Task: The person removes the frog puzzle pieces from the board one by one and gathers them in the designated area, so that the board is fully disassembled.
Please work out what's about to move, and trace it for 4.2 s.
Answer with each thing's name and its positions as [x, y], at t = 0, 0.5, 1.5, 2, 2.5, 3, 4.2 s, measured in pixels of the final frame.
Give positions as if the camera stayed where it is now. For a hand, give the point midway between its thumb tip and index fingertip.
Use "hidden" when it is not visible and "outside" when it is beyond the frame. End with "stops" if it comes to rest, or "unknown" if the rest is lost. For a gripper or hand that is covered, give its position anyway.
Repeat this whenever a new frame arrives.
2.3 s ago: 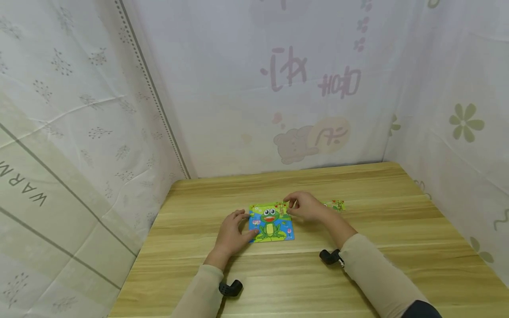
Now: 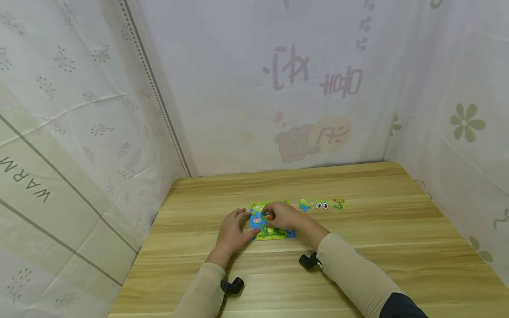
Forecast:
blue puzzle piece with pink lotus: [257, 221] [257, 219] [258, 219] [258, 218] [260, 218] [268, 216] [292, 215]
right hand: [258, 221] [259, 220] [259, 218] [260, 218] [262, 218] [269, 217] [294, 215]

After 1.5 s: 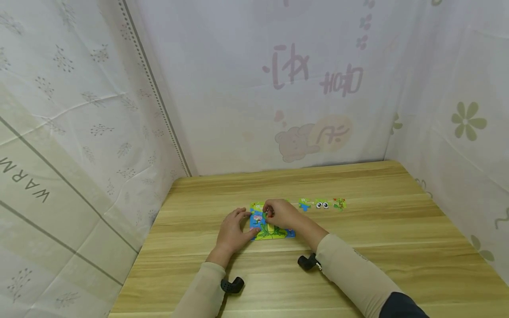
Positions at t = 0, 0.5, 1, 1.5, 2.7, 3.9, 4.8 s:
blue puzzle piece with pink lotus: [258, 218] [258, 218] [260, 217] [269, 215] [292, 214] [306, 218] [305, 218]
right hand: [259, 218] [260, 218] [262, 217] [269, 216] [294, 214] [308, 218] [307, 218]

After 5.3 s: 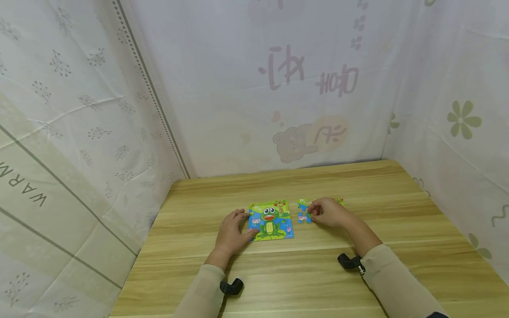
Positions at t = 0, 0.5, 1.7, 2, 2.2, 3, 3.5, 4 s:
right hand: [305, 218] [305, 217] [270, 220] [267, 221] [267, 222] [268, 218] stops

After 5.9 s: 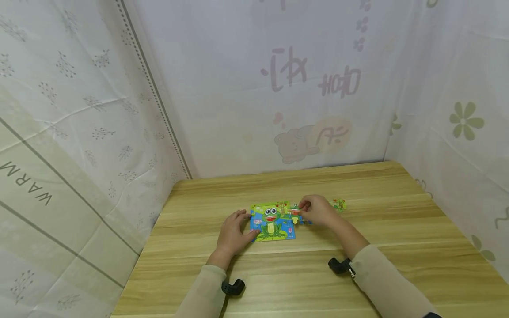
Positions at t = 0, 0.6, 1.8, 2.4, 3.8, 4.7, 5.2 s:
frog mouth puzzle piece: [296, 216] [306, 212] [321, 215] [325, 220] stops
right hand: [294, 213] [305, 210] [321, 213] [325, 217] [317, 216] [293, 217] [281, 219]

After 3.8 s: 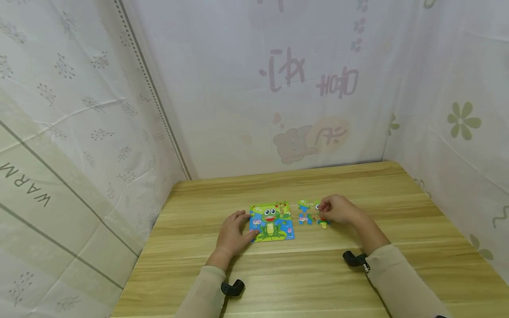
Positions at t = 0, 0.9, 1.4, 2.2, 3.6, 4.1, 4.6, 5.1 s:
right hand: [316, 217] [292, 218] [280, 220] [279, 222] [279, 219] stops

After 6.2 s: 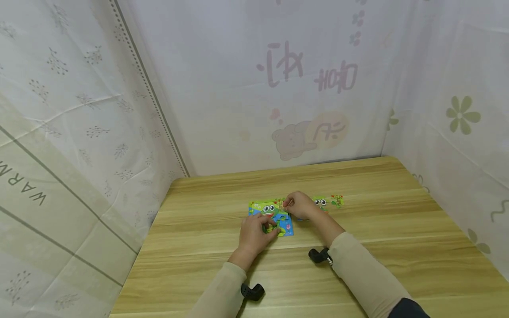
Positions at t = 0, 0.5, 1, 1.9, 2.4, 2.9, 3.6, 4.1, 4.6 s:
blue and green puzzle piece: [281, 216] [289, 212] [299, 211] [322, 209] [334, 209] [340, 214] stops
left hand: [272, 230] [270, 228] [259, 226] [244, 228] unknown
right hand: [279, 210] [287, 206] [299, 204] [323, 203] [334, 204] [340, 210] [341, 211] [341, 211] [335, 208]

